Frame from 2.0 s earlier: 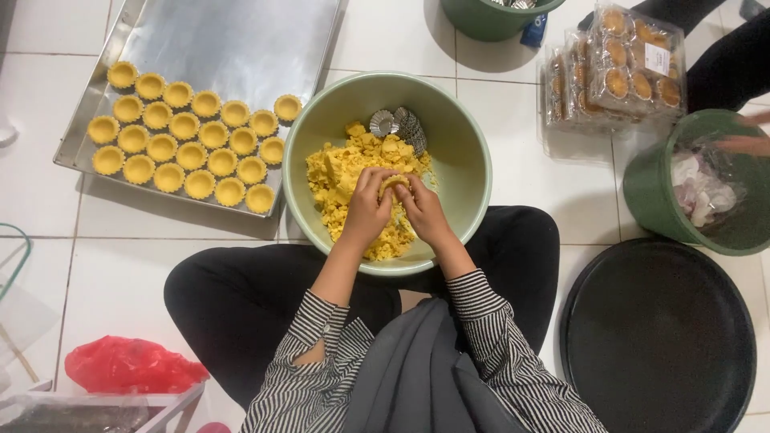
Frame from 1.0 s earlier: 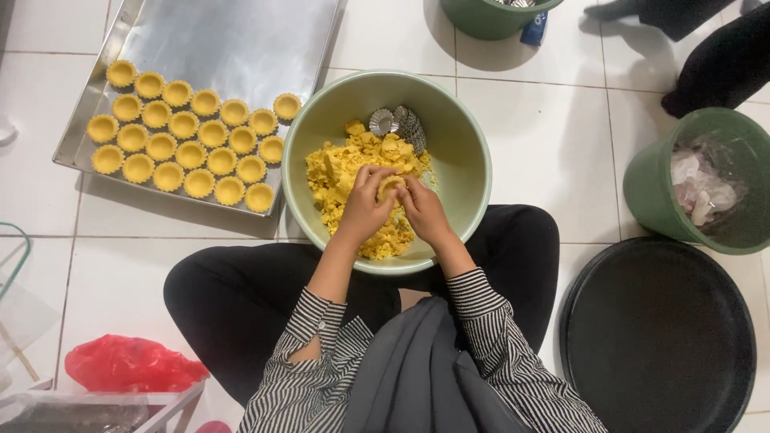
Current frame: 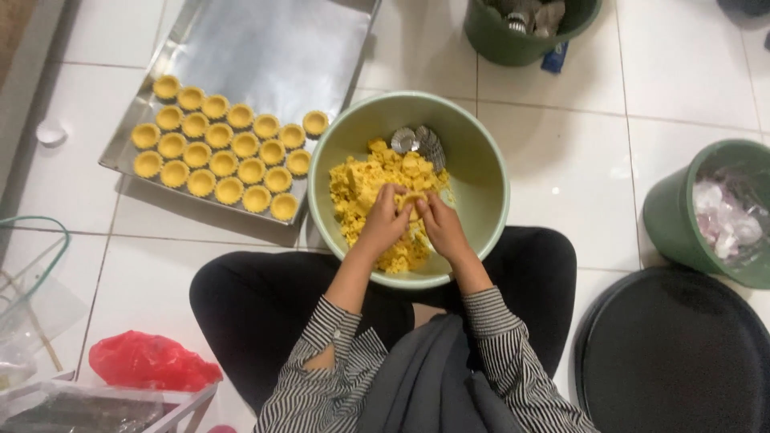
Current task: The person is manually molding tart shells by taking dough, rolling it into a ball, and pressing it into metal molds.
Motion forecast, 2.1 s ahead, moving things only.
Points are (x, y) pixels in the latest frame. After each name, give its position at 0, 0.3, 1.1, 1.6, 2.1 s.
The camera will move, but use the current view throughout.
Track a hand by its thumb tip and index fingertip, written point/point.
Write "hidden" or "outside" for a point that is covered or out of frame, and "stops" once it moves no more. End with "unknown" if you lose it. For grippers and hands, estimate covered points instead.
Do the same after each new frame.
right hand: (422, 200)/(415, 198) (420, 200)/(413, 199) (419, 200)/(413, 210) (400, 249)/(395, 192) (398, 236)/(404, 175)

